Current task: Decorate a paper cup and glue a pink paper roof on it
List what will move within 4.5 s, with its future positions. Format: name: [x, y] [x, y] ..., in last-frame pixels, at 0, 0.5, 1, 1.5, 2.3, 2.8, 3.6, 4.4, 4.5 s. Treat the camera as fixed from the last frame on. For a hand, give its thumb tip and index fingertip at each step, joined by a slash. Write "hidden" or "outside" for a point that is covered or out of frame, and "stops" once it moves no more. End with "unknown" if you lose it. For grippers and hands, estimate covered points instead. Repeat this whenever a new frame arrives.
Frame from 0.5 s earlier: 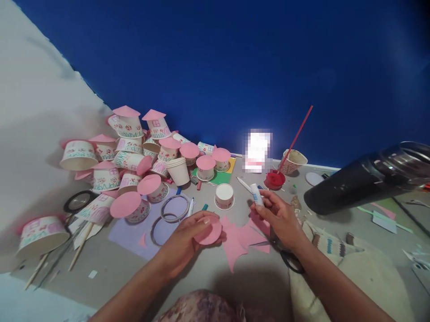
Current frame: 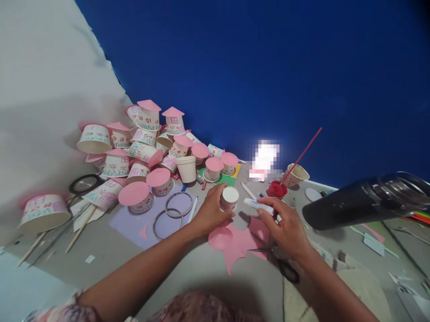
small white glue bottle: [260, 207] [247, 213] [265, 195] [255, 205] [266, 221] [270, 204] [282, 211] [276, 204] [295, 199]
round pink paper roof: [220, 238] [220, 238] [220, 238] [220, 238] [220, 238] [220, 238] [220, 238] [219, 209] [221, 197]
decorated white paper cup: [229, 199] [233, 205] [235, 207] [235, 213] [237, 218] [237, 215] [233, 203] stops
left hand: [234, 214]/[231, 185] [235, 217]/[241, 196] [233, 220]/[243, 198] [235, 222]/[247, 204] [233, 234]/[245, 211] [233, 226]/[246, 209] [221, 207]/[219, 189] [206, 203]/[207, 206] [207, 193]/[209, 196]
right hand: [259, 209]/[257, 204] [242, 215]/[239, 213] [263, 191]/[261, 198] [252, 204]/[247, 204] [262, 218]/[258, 217] [268, 199]/[266, 206] [283, 209]/[277, 209] [276, 209]/[276, 204] [286, 204]/[285, 202]

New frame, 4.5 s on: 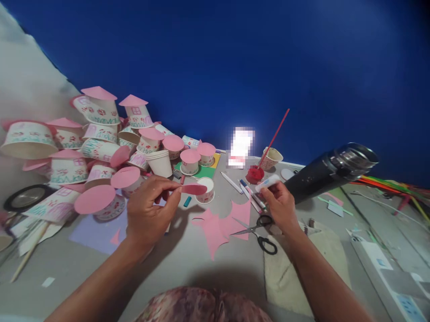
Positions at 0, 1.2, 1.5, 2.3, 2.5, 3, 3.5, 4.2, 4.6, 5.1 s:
round pink paper roof: [193, 190] [203, 186] [207, 182] [205, 187] [206, 187] [204, 187] [204, 186] [189, 175] [188, 180] [196, 176]
decorated white paper cup: [205, 191] [205, 191] [205, 191] [204, 196] [205, 196] [204, 196] [202, 195] [204, 191] [209, 199] [213, 199]
left hand: [178, 188]/[181, 190] [189, 188]/[196, 188] [190, 188]/[198, 188] [205, 190]/[205, 176] [205, 190]/[206, 177] [203, 190]/[203, 176] [200, 195]/[194, 171] [196, 190]/[199, 166] [173, 180]/[183, 159] [181, 166]/[200, 169]
right hand: [261, 187]/[262, 186] [218, 193]/[217, 205] [216, 188]/[223, 196] [213, 189]/[217, 197] [216, 187]/[217, 191] [212, 188]/[208, 180] [221, 187]/[217, 174] [220, 195]/[215, 196] [224, 198]/[222, 207] [227, 208]/[220, 210]

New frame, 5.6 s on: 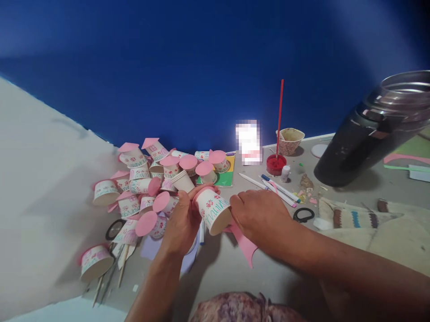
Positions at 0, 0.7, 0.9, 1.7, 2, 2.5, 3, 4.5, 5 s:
round pink paper roof: [203, 193] [196, 196] [196, 195] [197, 197] [196, 197] [196, 196] [195, 196] [195, 180] [195, 182]
decorated white paper cup: [214, 212] [211, 211] [211, 212] [211, 215] [211, 213] [212, 214] [212, 211] [213, 192] [214, 193]
left hand: [182, 185]/[211, 185] [187, 193]/[202, 189] [188, 195]/[203, 192] [186, 198]/[204, 194] [183, 197]/[200, 187] [183, 206]/[202, 187] [183, 208]/[192, 189] [188, 190]/[195, 169] [195, 188]/[195, 169]
right hand: [234, 214]/[238, 213] [234, 205]/[239, 212] [236, 206]/[238, 213] [238, 210]/[239, 214] [237, 207]/[238, 211] [236, 207]/[239, 212] [236, 205]/[240, 212] [221, 198]/[230, 213] [224, 199]/[232, 215]

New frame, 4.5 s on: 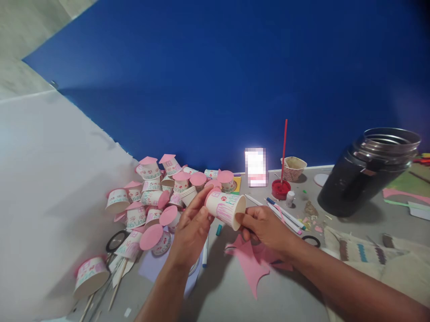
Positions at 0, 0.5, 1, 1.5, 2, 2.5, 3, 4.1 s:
round pink paper roof: [210, 196] [211, 197] [211, 197] [210, 198] [212, 198] [212, 208] [209, 210] [220, 222]
decorated white paper cup: [226, 208] [227, 209] [227, 210] [227, 210] [228, 214] [229, 221] [227, 214] [236, 222]
left hand: [207, 203]/[211, 185] [212, 202]/[211, 186] [214, 202]/[211, 187] [213, 202]/[212, 188] [187, 198]/[198, 186] [215, 213]/[210, 196] [220, 216]/[195, 192] [217, 223]/[220, 202]
right hand: [231, 216]/[240, 231] [234, 217]/[241, 233] [235, 217]/[241, 234] [236, 217]/[241, 235] [244, 213]/[245, 228] [243, 214]/[242, 222] [238, 206]/[235, 218] [238, 209]/[243, 220]

